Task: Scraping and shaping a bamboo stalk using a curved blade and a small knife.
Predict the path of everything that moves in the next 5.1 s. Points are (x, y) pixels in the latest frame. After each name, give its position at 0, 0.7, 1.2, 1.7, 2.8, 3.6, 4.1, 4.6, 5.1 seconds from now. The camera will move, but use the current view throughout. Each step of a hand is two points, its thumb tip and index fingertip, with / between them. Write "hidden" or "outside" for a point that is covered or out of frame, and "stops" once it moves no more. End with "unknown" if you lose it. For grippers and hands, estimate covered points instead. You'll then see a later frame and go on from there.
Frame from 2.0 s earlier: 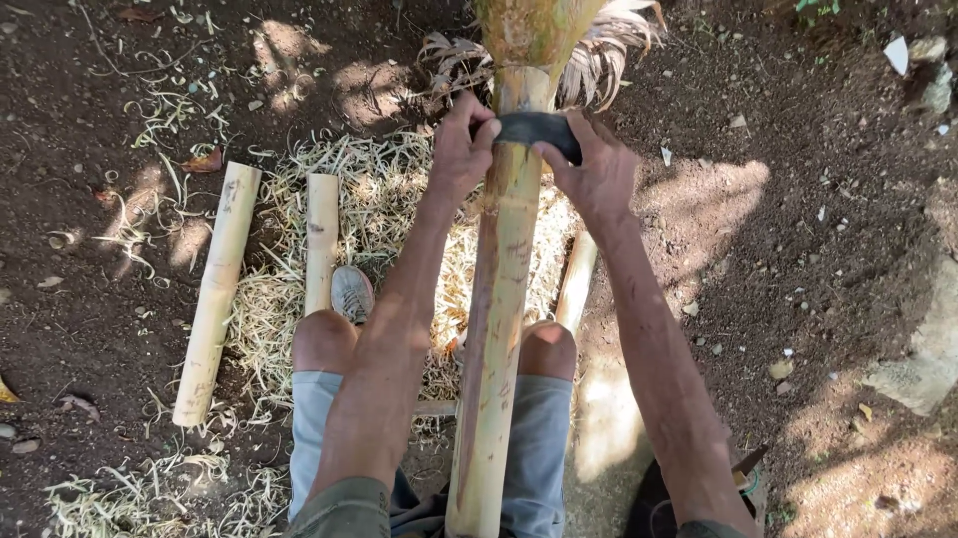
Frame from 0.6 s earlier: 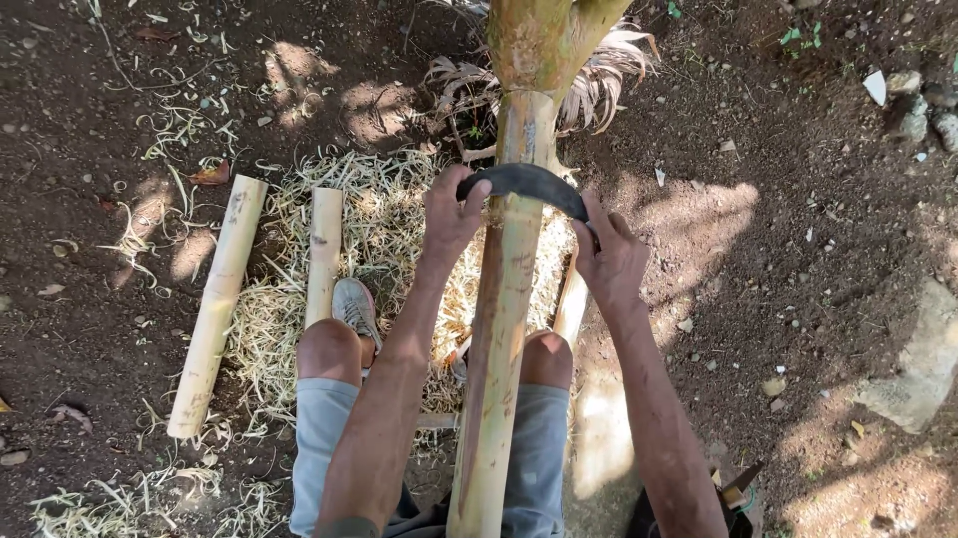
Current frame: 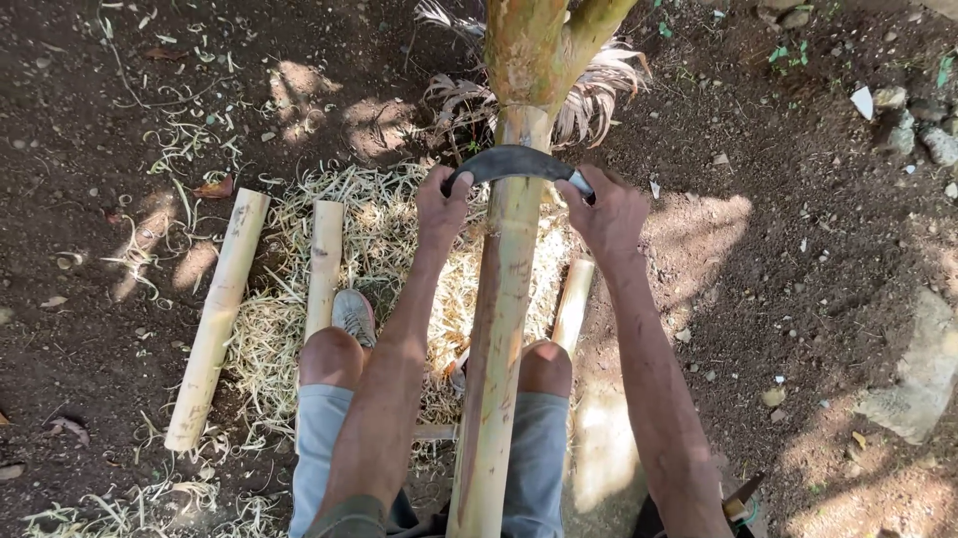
curved sickle blade: (521, 161) (519, 173) (511, 184) (508, 205) (510, 181) (507, 152) (504, 200) (494, 260) (475, 268)
left hand: (469, 176)/(464, 188) (469, 185)/(465, 196) (461, 199)/(458, 208) (458, 219)/(453, 231) (456, 200)/(452, 211) (455, 167)/(448, 188) (451, 200)/(442, 215) (441, 277)/(431, 293) (479, 416)/(450, 368)
right hand: (562, 182)/(577, 174) (561, 193)/(578, 199) (554, 204)/(570, 213) (552, 223)/(573, 236) (558, 201)/(574, 209) (550, 179)/(570, 187) (550, 213)/(566, 211) (532, 277)/(553, 281) (517, 306)/(535, 309)

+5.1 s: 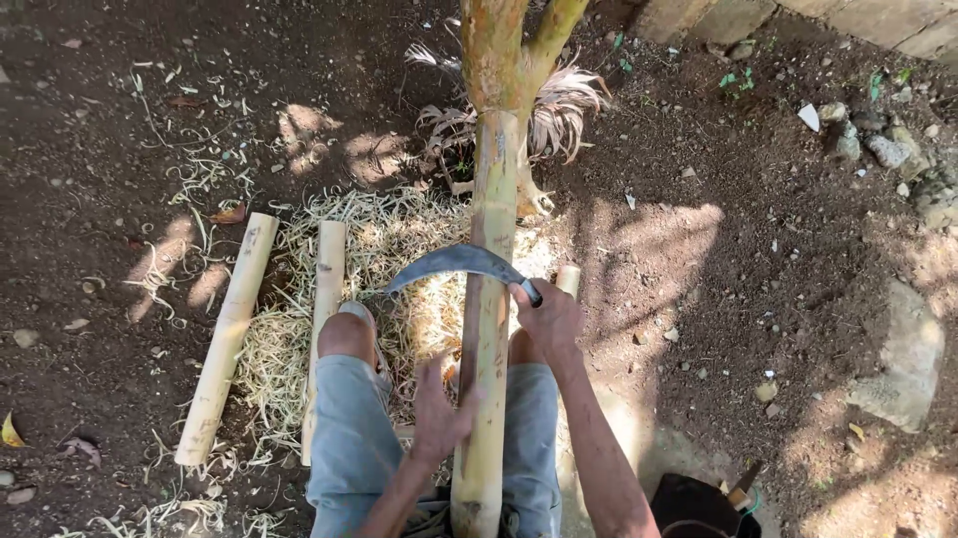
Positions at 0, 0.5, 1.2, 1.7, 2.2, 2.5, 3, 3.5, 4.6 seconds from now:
curved sickle blade: (472, 259) (481, 250) (497, 237) (501, 175) (499, 165) (499, 199) (511, 162) (505, 170) (507, 186)
left hand: (481, 385)/(453, 346) (513, 406)/(467, 363) (480, 261)/(456, 230) (474, 182)/(459, 166) (468, 172)/(453, 158) (469, 203)/(457, 193) (473, 167)/(463, 161) (469, 170)/(459, 169) (476, 178)/(466, 174)
right hand: (511, 289)/(528, 293) (525, 285)/(538, 296) (530, 264)/(539, 268) (528, 195)/(537, 202) (522, 185)/(532, 188) (528, 222)/(534, 230) (540, 192)/(543, 206) (538, 196)/(544, 206) (536, 219)/(541, 230)

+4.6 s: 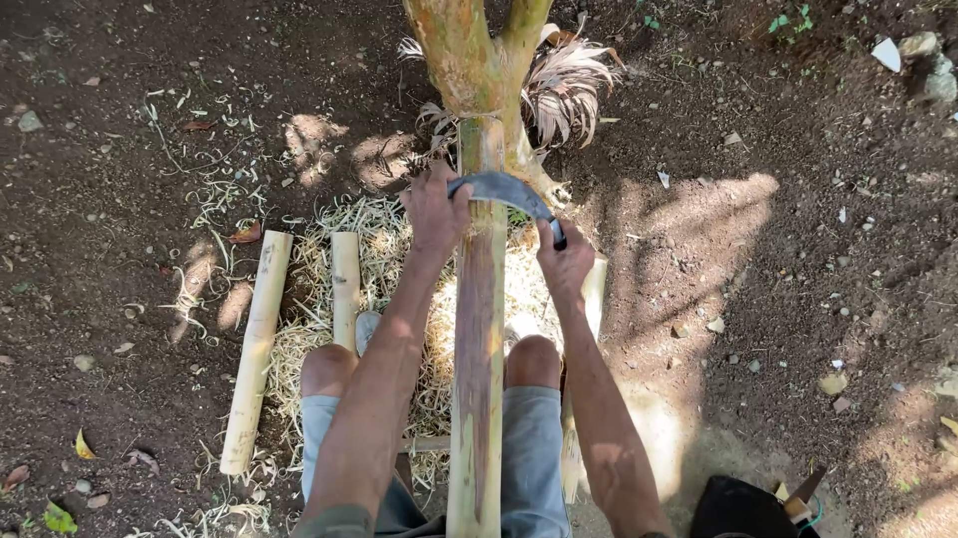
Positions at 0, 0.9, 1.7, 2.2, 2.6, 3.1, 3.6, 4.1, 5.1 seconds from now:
curved sickle blade: (504, 188) (510, 205) (511, 218) (505, 301) (504, 179) (501, 185) (503, 182) (503, 166) (507, 186)
left hand: (468, 186)/(456, 184) (468, 200)/(459, 197) (468, 212)/(458, 206) (462, 309)/(448, 297) (462, 179)/(454, 180) (458, 185)/(450, 188) (459, 178)/(450, 181) (461, 167)/(449, 169) (464, 184)/(458, 185)
right hand: (541, 220)/(550, 229) (540, 241)/(547, 251) (543, 252)/(553, 263) (545, 328)/(556, 336) (544, 210)/(555, 204) (536, 212)/(549, 212) (544, 210)/(554, 213) (542, 190)/(552, 203) (544, 212)/(556, 222)

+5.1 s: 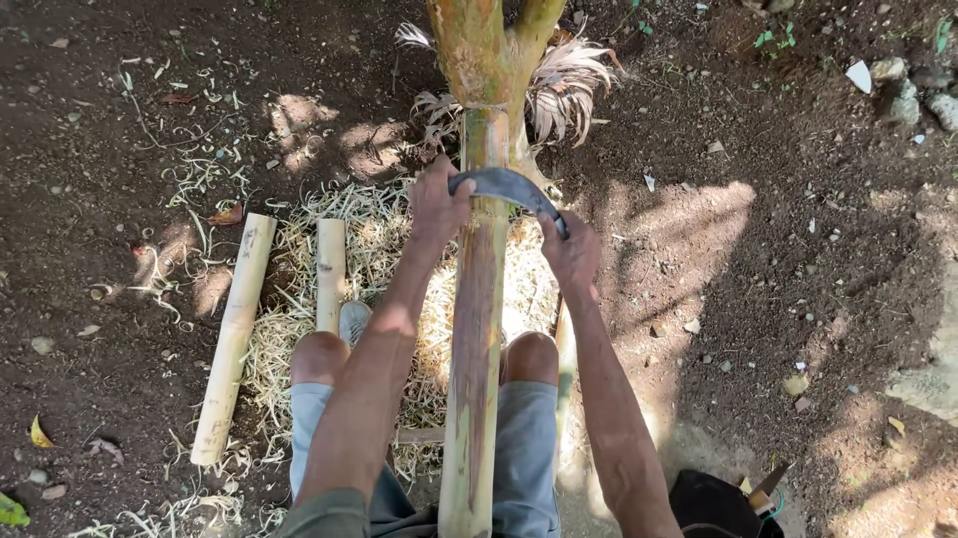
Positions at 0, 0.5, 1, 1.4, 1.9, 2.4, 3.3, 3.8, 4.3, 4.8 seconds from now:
curved sickle blade: (507, 185) (510, 192) (509, 250) (509, 245) (507, 177) (505, 157) (510, 179) (515, 153) (517, 165) (519, 181)
left hand: (464, 181)/(458, 182) (465, 190)/(461, 189) (463, 249)/(457, 251) (468, 246)/(458, 247) (465, 179)/(458, 178) (466, 160)/(452, 159) (478, 182)/(462, 187) (477, 154)/(476, 154) (475, 167)/(473, 170) (478, 171)/(475, 174)
right hand: (542, 213)/(553, 224) (542, 225)/(557, 247) (545, 281)/(554, 288) (545, 273)/(556, 272) (543, 211)/(557, 222) (541, 185)/(556, 197) (546, 198)/(558, 202) (515, 170)/(534, 144) (517, 178)/(536, 156) (525, 192)/(546, 167)

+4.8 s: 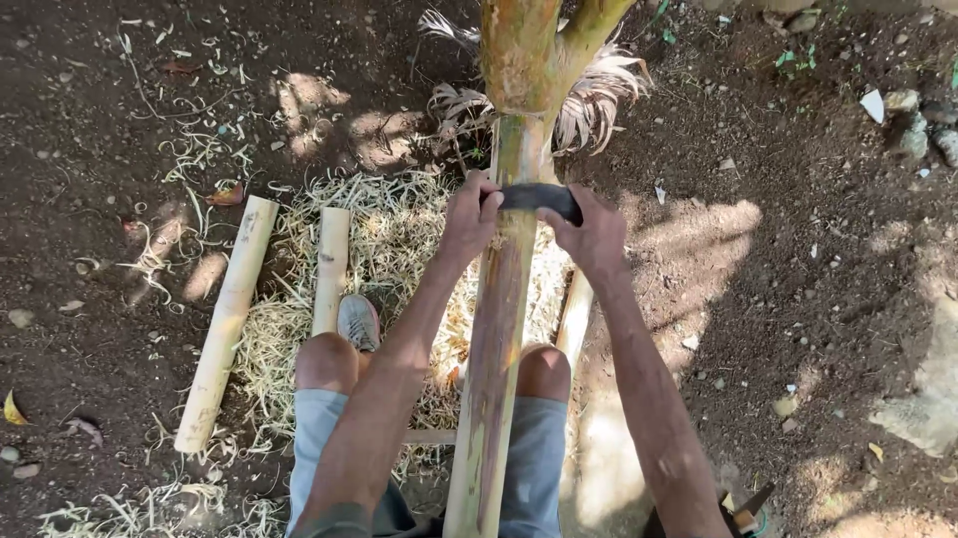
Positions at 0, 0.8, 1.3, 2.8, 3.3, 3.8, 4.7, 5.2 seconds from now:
curved sickle blade: (539, 197) (535, 165) (533, 187) (543, 167) (542, 185) (538, 200) (532, 223) (523, 275)
left hand: (498, 183)/(496, 187) (490, 171)/(488, 174) (490, 187)/(489, 187) (503, 171)/(493, 167) (505, 184)/(499, 180) (498, 205)/(493, 199) (489, 219)/(486, 204) (478, 272)/(474, 264)
right hand: (544, 209)/(567, 185) (536, 181)/(557, 164) (537, 197)/(557, 182) (538, 184)/(563, 167) (536, 200)/(558, 190) (538, 207)/(558, 198) (532, 236)/(553, 226) (521, 287)/(541, 275)

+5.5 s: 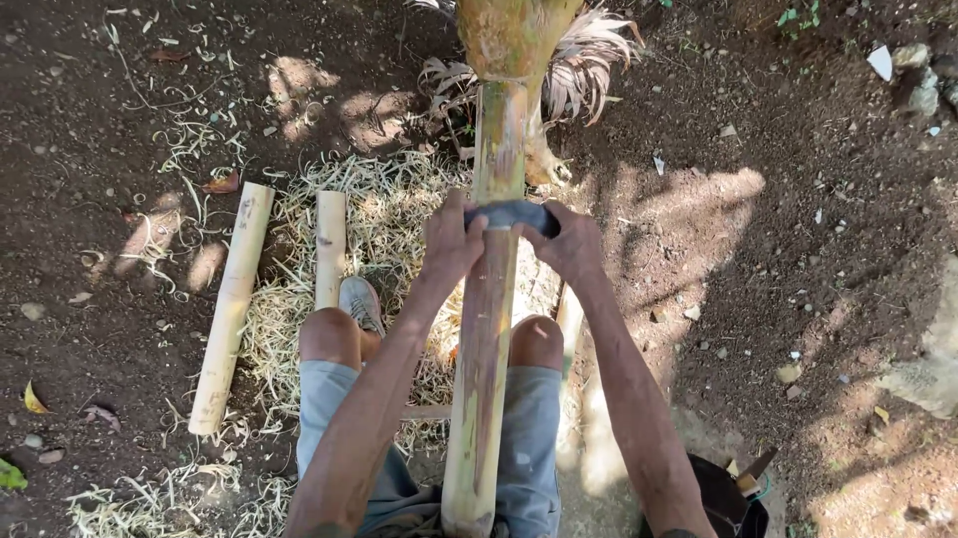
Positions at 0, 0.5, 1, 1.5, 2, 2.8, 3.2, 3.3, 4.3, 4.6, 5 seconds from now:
curved sickle blade: (518, 214) (527, 197) (523, 264) (612, 256) (610, 263) (520, 211) (517, 155) (516, 181) (517, 210) (512, 194) (506, 232)
left hand: (476, 216)/(471, 212) (485, 197)/(485, 191) (484, 264)/(475, 260) (541, 344)/(548, 311) (451, 220)/(443, 209) (477, 207)/(482, 197) (483, 158)/(484, 161) (482, 184)/(483, 187) (481, 200)/(479, 206) (481, 192)/(478, 196) (470, 238)/(471, 239)
right hand: (518, 231)/(541, 228) (526, 210)/(547, 204) (522, 274)/(545, 268) (603, 279)/(607, 299) (608, 286)/(611, 294) (529, 226)/(545, 227) (523, 172)/(538, 143) (525, 191)/(539, 167) (520, 219)/(536, 194) (517, 210)/(535, 184) (503, 246)/(515, 222)

